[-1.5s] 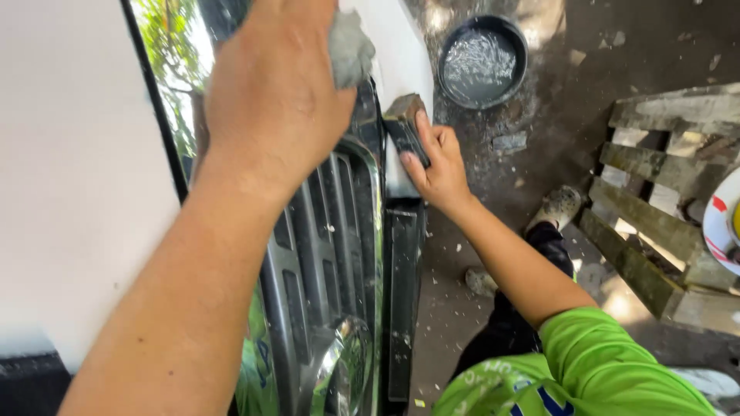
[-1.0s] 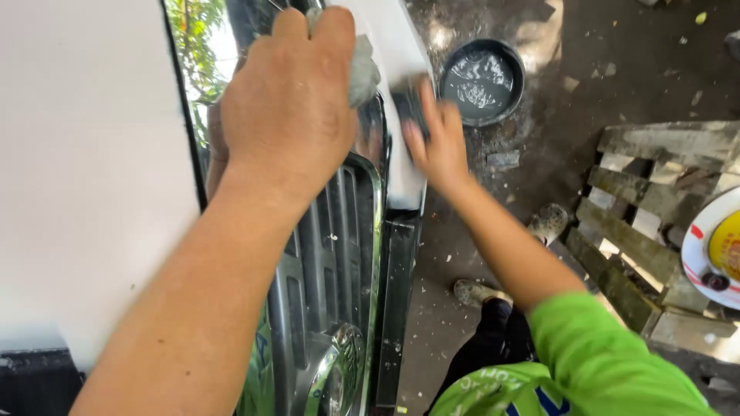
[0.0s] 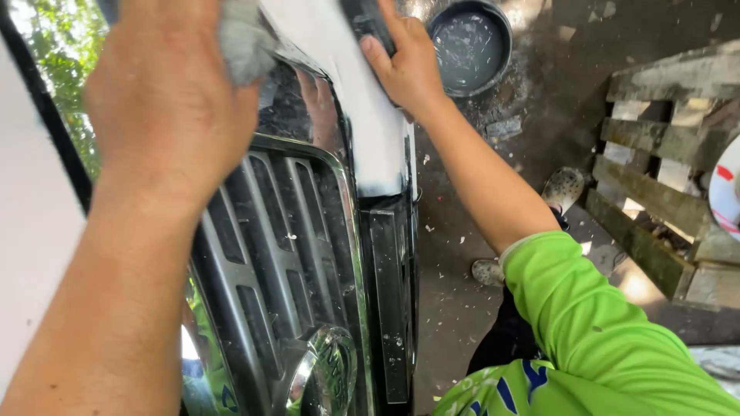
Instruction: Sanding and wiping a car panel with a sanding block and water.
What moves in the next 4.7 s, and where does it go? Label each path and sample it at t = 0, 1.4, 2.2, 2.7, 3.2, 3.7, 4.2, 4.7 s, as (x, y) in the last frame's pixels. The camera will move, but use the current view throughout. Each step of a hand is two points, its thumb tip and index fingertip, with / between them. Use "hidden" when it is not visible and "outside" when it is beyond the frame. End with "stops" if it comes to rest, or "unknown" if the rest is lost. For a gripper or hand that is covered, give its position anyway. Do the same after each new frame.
dark sanding block: (367, 18) (411, 156) (401, 113) (393, 147) (382, 107) (394, 56) (375, 76) (378, 132)
crumpled grey rag: (245, 44) (282, 77) (307, 105) (318, 112) (319, 123) (318, 115) (317, 109) (313, 103)
left hand: (245, 87)/outside (274, 111)/(280, 41) (276, 140)/(311, 64) (293, 147)/(322, 82) (291, 145)/(321, 80) (288, 145)/(319, 82) (293, 130)/(318, 71) (290, 132)/(308, 67)
right hand: (368, 71)/(381, 21) (406, 167)/(423, 133) (399, 143)/(412, 108) (393, 165)/(400, 124) (384, 122)/(393, 81) (377, 74)/(389, 43) (378, 112)/(390, 69) (378, 138)/(388, 91)

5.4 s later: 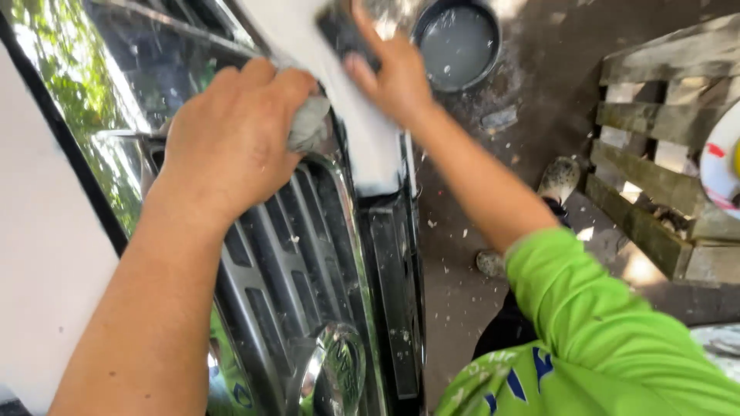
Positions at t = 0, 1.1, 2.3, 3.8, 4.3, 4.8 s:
dark sanding block: (347, 37) (360, 92) (352, 98) (345, 25) (344, 73) (325, 49)
crumpled grey rag: (309, 124) (307, 129) outside (244, 33) stops
left hand: (288, 151)/(309, 96) (285, 159)/(302, 94) outside (233, 69)/(230, 17) (216, 61)/(215, 16) (207, 56)/(205, 30)
right hand: (354, 80)/(363, 28) (358, 103)/(364, 52) (356, 111)/(360, 55) (349, 75)/(357, 11) (344, 86)/(347, 20) (327, 68)/(324, 3)

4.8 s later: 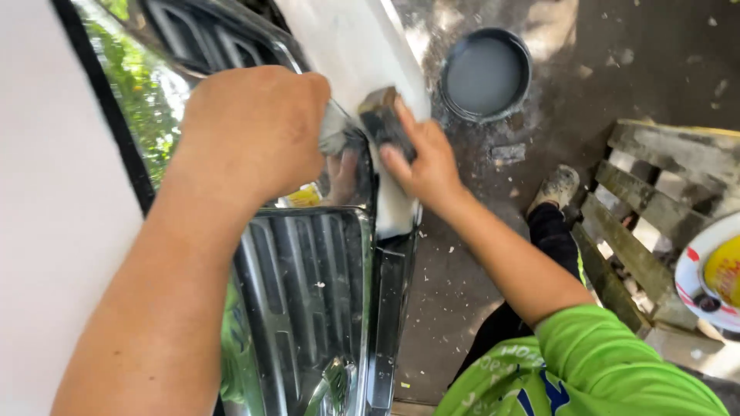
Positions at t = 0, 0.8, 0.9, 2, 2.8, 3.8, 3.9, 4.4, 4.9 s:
dark sanding block: (387, 125) (387, 129) (383, 118) (391, 119) (405, 101) (418, 183) (440, 114) (445, 99) (438, 128)
crumpled grey rag: (333, 127) (332, 130) (335, 139) (328, 128) (327, 120) (319, 125) (320, 125) (296, 121) (287, 121)
left hand: (296, 150)/(297, 122) (293, 151)/(300, 119) (295, 154)/(302, 123) (312, 156)/(319, 109) (325, 153)/(326, 104) (320, 152)/(329, 106) (323, 153)/(333, 109) (305, 155)/(307, 108) (299, 152)/(299, 101)
right hand: (384, 138)/(398, 88) (387, 149)/(398, 101) (381, 132)/(391, 82) (388, 145)/(402, 95) (398, 150)/(416, 107) (414, 195)/(433, 164) (425, 149)/(446, 120) (430, 133)/(455, 102) (426, 159)/(452, 127)

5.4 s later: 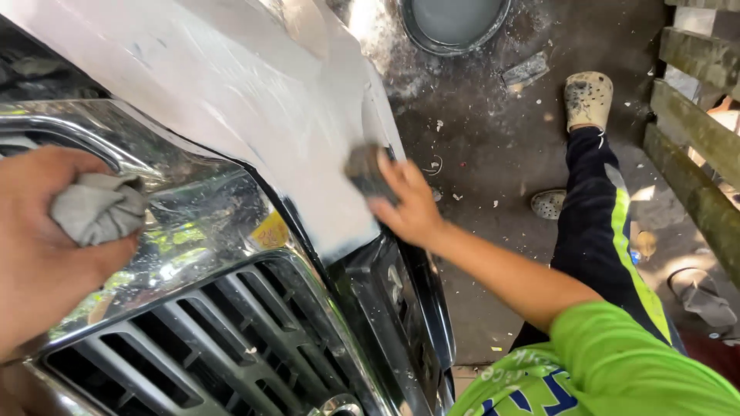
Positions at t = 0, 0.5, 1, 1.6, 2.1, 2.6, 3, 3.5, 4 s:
dark sanding block: (371, 174) (360, 168) (335, 136) (316, 100) (357, 147) (365, 163) (359, 95) (345, 102) (336, 60)
crumpled grey rag: (101, 208) (102, 200) (112, 206) (103, 198) (106, 199) (105, 202) (106, 198) (99, 189) (110, 182)
left hand: (134, 235)/(107, 181) (131, 231)/(100, 167) (134, 234)/(110, 174) (140, 219)/(116, 170) (137, 224)/(109, 165) (126, 226)/(105, 163) (114, 227)/(93, 162) (104, 221)/(80, 145) (95, 225)/(91, 145)
right hand: (367, 180)/(375, 130) (361, 182)/(365, 132) (340, 154)/(339, 103) (332, 154)/(326, 103) (358, 175)/(366, 117) (362, 174)/(372, 118) (358, 120)/(369, 64) (345, 105)/(359, 44) (327, 56)/(342, 6)

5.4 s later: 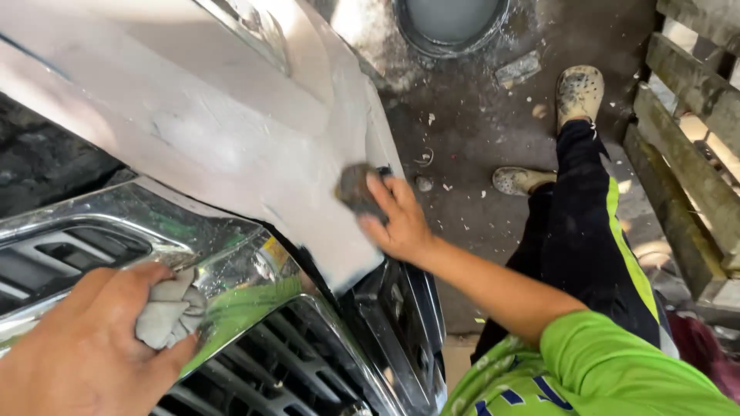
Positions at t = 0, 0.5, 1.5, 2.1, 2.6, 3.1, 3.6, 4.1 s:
dark sanding block: (362, 194) (356, 140) (357, 93) (362, 139) (359, 149) (348, 123) (347, 99) (341, 55)
crumpled grey rag: (170, 310) (170, 310) (155, 315) (165, 308) (161, 328) (159, 330) (158, 333) (137, 354)
left hand: (187, 334)/(158, 269) (196, 340)/(163, 273) (187, 324)/(150, 270) (193, 340)/(156, 275) (178, 334)/(159, 284) unknown
right hand: (364, 202)/(371, 157) (357, 163)/(367, 113) (359, 127)/(373, 79) (360, 157)/(372, 101) (359, 164)/(368, 108) (350, 141)/(356, 84) (348, 122)/(355, 67) (343, 97)/(351, 41)

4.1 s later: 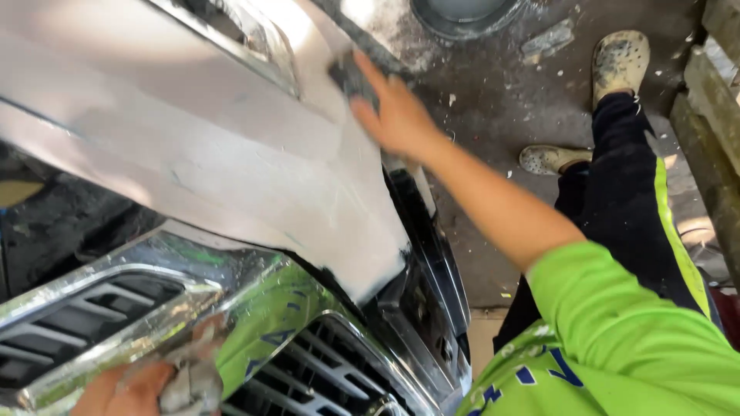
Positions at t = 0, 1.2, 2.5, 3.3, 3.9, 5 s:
dark sanding block: (353, 81) (355, 127) (374, 178) (369, 135) (376, 223) (501, 52)
crumpled grey rag: (191, 387) (220, 374) (214, 353) (210, 345) (203, 344) (295, 265)
left hand: (193, 387)/(172, 364) (226, 357)/(207, 352) (220, 357)/(200, 330) (229, 354)/(207, 318) (232, 352)/(220, 331) (332, 257)/(264, 233)
right hand: (357, 123)/(362, 65) (354, 143)/(353, 85) (379, 196)/(382, 141) (370, 157)/(379, 105) (383, 241)/(382, 203) (498, 34)/(488, 17)

